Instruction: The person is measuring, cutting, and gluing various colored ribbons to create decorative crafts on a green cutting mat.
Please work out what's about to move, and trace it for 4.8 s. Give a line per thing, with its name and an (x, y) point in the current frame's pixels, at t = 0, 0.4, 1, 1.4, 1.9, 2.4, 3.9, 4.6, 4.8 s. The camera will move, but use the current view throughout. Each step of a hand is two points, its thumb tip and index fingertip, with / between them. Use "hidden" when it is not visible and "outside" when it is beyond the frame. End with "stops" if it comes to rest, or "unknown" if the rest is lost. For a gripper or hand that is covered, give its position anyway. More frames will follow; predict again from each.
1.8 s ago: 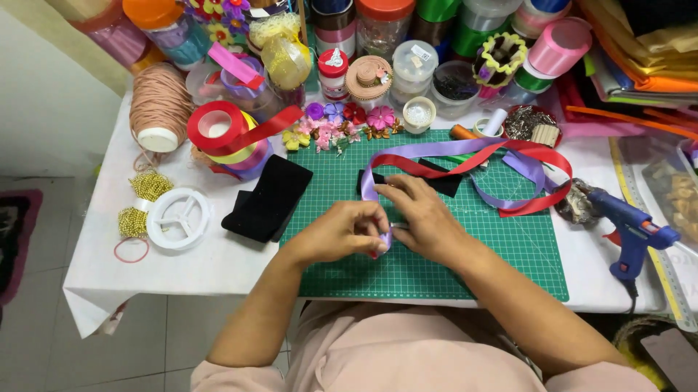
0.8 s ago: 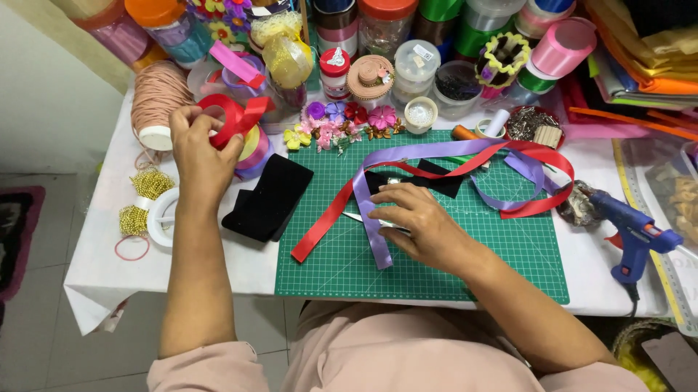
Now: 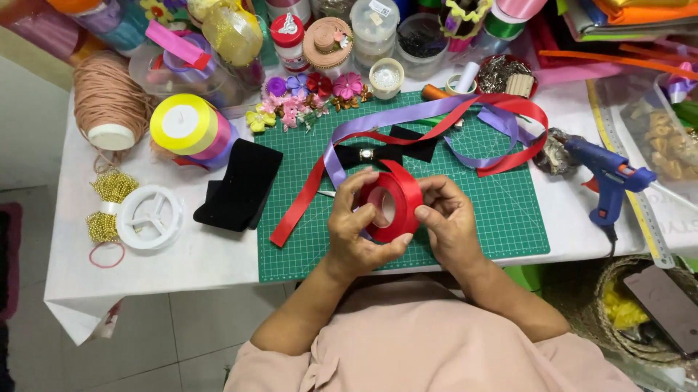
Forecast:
red ribbon spool: (389, 206) (394, 218) (402, 208) (401, 213) (402, 219) (392, 215) (389, 228) stops
blue hot glue gun: (607, 174) (607, 174) (607, 174) (607, 174) (607, 174) (607, 174) (472, 230) (464, 237) (464, 236)
left hand: (411, 234)/(383, 226) (411, 255)/(385, 235) (405, 233)/(392, 225) (413, 237)/(398, 229) (418, 242)/(408, 233) (385, 228)/(388, 223) (383, 240)/(384, 241) (384, 245)/(383, 244) (383, 245)/(383, 244)
right hand: (414, 207)/(414, 182) (412, 233)/(394, 179) (412, 212)/(418, 181) (415, 235)/(419, 171) (427, 247)/(411, 179) (598, 239)/(618, 250) (472, 248)/(466, 247) (466, 251)/(459, 256) (468, 251)/(461, 256)

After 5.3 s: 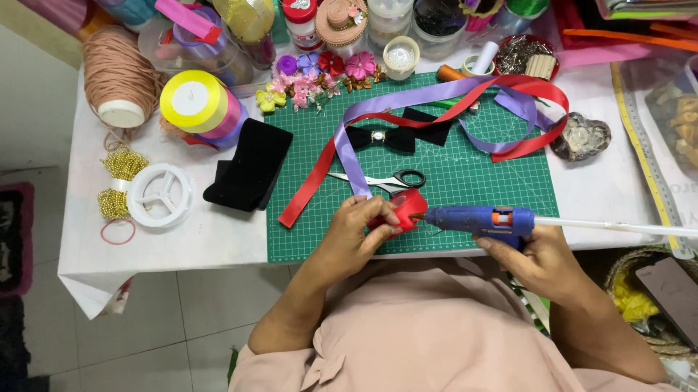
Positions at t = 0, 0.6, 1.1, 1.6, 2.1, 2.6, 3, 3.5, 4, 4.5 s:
blue hot glue gun: (485, 221) (512, 223) (634, 163) (631, 155) stops
right hand: (483, 244)/(480, 242) (503, 239)/(507, 221) (612, 173)/(621, 179) (617, 189)/(643, 199) (425, 214)/(417, 213) (411, 216)/(409, 215) (411, 216)/(414, 211) (478, 182)/(476, 181) (574, 162)/(570, 160) (569, 154)/(572, 149)

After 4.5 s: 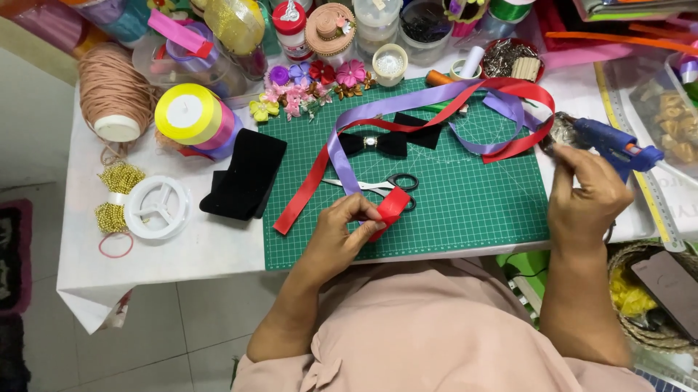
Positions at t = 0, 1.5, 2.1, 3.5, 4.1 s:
red ribbon spool: (389, 209) (383, 211) (377, 217) (377, 209) (233, 157)
left hand: (381, 223)/(378, 224) (399, 236)/(377, 219) (394, 230)/(383, 204) (387, 226)/(374, 196) (223, 158)/(211, 130)
right hand: (556, 152)/(558, 147) (383, 220)/(388, 218) (379, 218)/(388, 229) (426, 200)/(396, 189) (419, 204)/(412, 193)

